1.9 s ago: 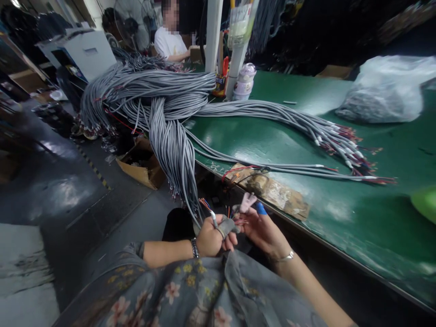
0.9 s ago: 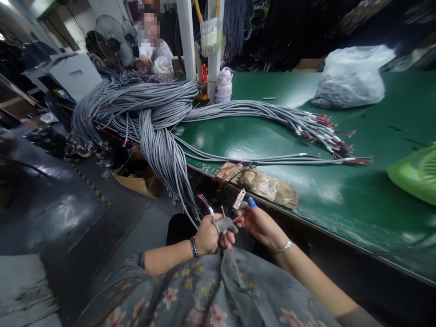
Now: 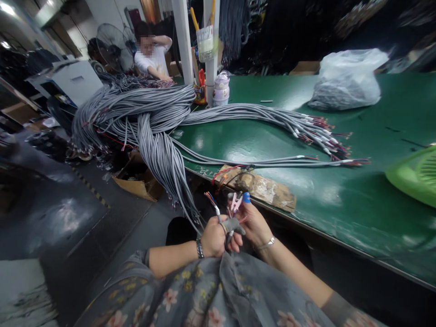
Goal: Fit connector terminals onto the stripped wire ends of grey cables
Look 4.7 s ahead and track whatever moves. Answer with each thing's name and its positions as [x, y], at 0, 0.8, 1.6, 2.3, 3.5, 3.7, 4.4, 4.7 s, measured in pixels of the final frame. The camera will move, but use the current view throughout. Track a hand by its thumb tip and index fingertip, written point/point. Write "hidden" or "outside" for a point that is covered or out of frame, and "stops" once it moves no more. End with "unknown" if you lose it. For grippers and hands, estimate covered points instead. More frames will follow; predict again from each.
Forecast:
grey cable with stripped wire ends: [219, 219] [217, 217] [224, 229] [216, 229] [207, 225] stops
left hand: [241, 217]/[239, 230] [237, 213]/[237, 226] [245, 236]/[236, 247] [237, 232]/[229, 241] [222, 218]/[222, 228] [221, 220]/[224, 233] [222, 221]/[221, 229] [223, 220]/[224, 232]
right hand: [245, 191]/[232, 198] [242, 195]/[224, 205] [229, 227]/[232, 231] [226, 224]/[228, 226] [223, 218]/[223, 222] [223, 219]/[224, 224] [233, 216]/[225, 220] [225, 220]/[222, 220]

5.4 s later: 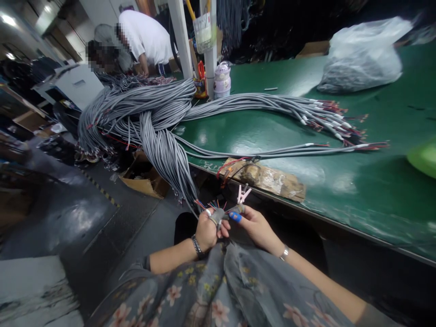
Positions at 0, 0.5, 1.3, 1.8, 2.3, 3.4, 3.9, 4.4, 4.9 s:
grey cable with stripped wire ends: [211, 216] [211, 215] [223, 215] [218, 213] [221, 215] [223, 221] [217, 219] [219, 219] [215, 217]
left hand: [225, 206]/[222, 215] [226, 207]/[225, 217] [242, 210]/[239, 221] [234, 204]/[234, 214] [237, 205]/[236, 216] [242, 216]/[235, 228] [232, 213]/[231, 224] [236, 215]/[232, 226] [231, 209]/[230, 221]
right hand: [230, 214]/[232, 216] [246, 204]/[240, 211] [247, 186]/[238, 191] [248, 187]/[238, 196] unknown

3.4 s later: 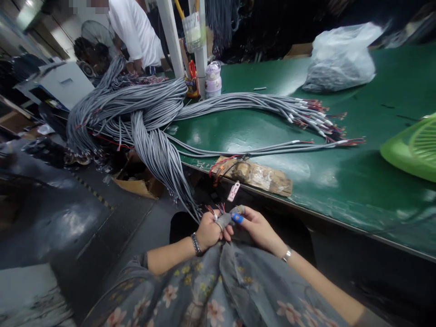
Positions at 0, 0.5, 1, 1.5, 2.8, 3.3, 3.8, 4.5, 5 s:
left hand: [234, 213]/[228, 225] [224, 211]/[224, 221] [228, 213]/[225, 223] [223, 207]/[222, 218] [230, 205]/[231, 215] [230, 209]/[229, 219] [229, 202]/[230, 212] [224, 206]/[224, 211] [222, 207]/[226, 209]
right hand: [233, 215]/[233, 216] [223, 210]/[227, 213] [221, 209]/[225, 211] [223, 208]/[228, 214] [237, 183]/[227, 190] [242, 183]/[228, 191] [237, 184]/[228, 193] [236, 185]/[229, 189] [235, 188]/[231, 188]

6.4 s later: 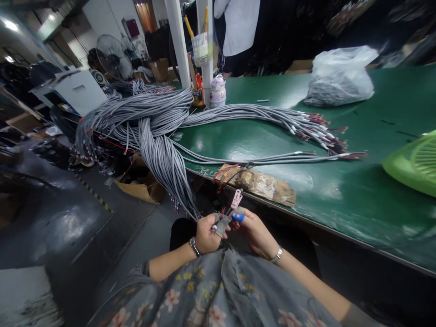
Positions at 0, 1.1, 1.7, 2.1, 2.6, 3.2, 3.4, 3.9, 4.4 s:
grey cable with stripped wire ends: [215, 226] [214, 219] [206, 220] [203, 215] [221, 229] [224, 230] [222, 230] stops
left hand: [226, 221]/[228, 225] [231, 218]/[236, 217] [222, 219]/[223, 218] [217, 212]/[219, 212] [226, 228]/[232, 222] [246, 238]/[232, 236] [241, 229]/[230, 235] [231, 219]/[229, 230] [235, 224]/[231, 238]
right hand: [232, 213]/[235, 220] [240, 189]/[231, 195] [246, 201]/[241, 208] [247, 205]/[240, 209] [229, 226]/[228, 224] [232, 226]/[235, 225] [233, 221]/[235, 223] [232, 221]/[236, 225] [228, 218]/[228, 221]

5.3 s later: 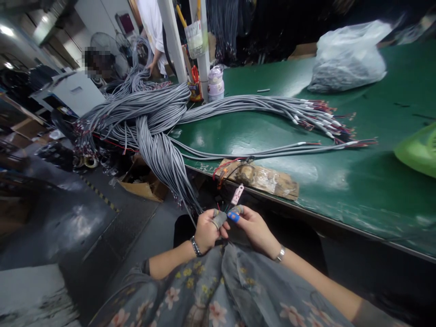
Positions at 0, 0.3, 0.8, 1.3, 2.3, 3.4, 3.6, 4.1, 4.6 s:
left hand: [228, 213]/[226, 222] [225, 211]/[224, 219] [225, 213]/[223, 220] [235, 210]/[232, 216] [234, 210]/[230, 218] [233, 210]/[230, 218] [232, 207]/[230, 215] [235, 208]/[231, 217] [229, 209]/[227, 217]
right hand: [228, 214]/[232, 217] [228, 217]/[232, 220] [245, 201]/[232, 207] [245, 188]/[234, 199] [239, 188]/[232, 197] [241, 187]/[232, 193] stops

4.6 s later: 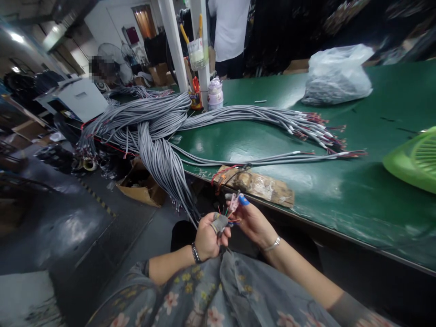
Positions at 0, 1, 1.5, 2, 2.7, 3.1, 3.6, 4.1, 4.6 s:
left hand: [227, 214]/[224, 222] [228, 216]/[226, 223] [231, 212]/[227, 219] [232, 213]/[229, 222] [233, 225]/[229, 234] [241, 231]/[233, 241] [229, 218]/[227, 227] [240, 215]/[235, 226] [231, 217]/[230, 224]
right hand: [238, 194]/[230, 198] [236, 195]/[231, 198] [236, 195]/[230, 199] [237, 195]/[232, 199] [233, 221]/[233, 223] [228, 225]/[232, 227] [243, 203]/[234, 213] [239, 192]/[230, 199] [238, 194]/[230, 199]

